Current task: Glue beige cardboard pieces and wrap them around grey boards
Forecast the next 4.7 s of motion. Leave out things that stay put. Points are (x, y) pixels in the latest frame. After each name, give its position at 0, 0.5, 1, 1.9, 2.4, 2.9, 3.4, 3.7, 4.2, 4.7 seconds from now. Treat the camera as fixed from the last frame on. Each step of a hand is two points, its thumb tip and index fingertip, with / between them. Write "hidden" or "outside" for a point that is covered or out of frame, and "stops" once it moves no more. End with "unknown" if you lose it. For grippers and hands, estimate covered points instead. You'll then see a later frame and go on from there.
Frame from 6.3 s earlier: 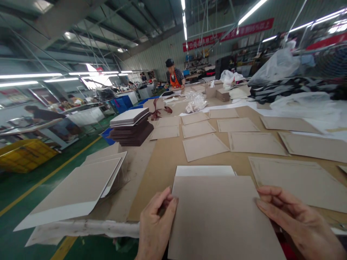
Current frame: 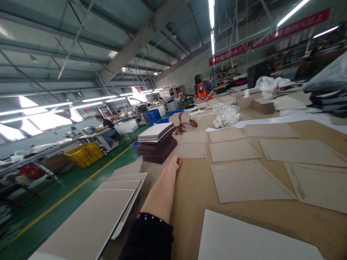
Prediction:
beige cardboard sheet: (191, 150) (187, 149) (195, 139) hidden outside outside outside outside outside outside
left hand: (180, 151)/(179, 154) (176, 147)/(176, 150) (196, 166)/(198, 175) unknown

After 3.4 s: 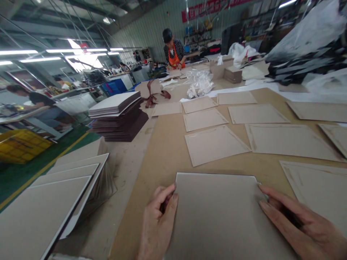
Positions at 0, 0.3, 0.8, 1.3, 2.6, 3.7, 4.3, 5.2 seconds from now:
beige cardboard sheet: (220, 218) (219, 216) (214, 213) (213, 214) (224, 211) (224, 210) (252, 259) hidden
light grey board: (220, 220) (220, 220) (220, 220) (220, 220) (220, 220) (220, 220) outside hidden
left hand: (178, 194)/(177, 186) (177, 196)/(177, 186) (177, 196)/(176, 186) (179, 197)/(178, 186) (210, 248)/(195, 209) (207, 241)/(197, 207) outside/(159, 212) unknown
right hand: (264, 204)/(261, 190) (262, 204)/(262, 190) (260, 200)/(253, 187) (258, 202)/(252, 188) (261, 179)/(253, 178) (252, 180)/(246, 174) outside/(314, 180) (157, 115)/(158, 110)

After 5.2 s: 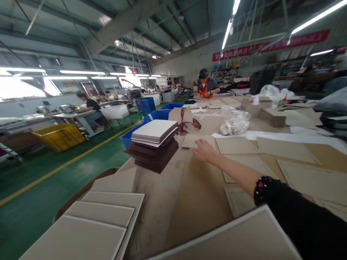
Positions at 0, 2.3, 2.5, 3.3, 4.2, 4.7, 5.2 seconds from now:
beige cardboard sheet: (197, 142) hidden hidden outside hidden hidden outside

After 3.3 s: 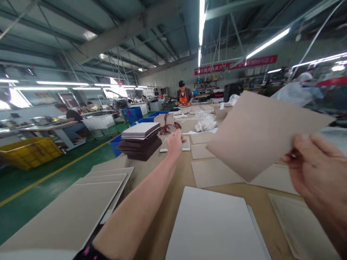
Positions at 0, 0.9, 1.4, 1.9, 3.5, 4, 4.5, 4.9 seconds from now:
beige cardboard sheet: (264, 134) hidden hidden outside (218, 218) (215, 220) (214, 217) (215, 220)

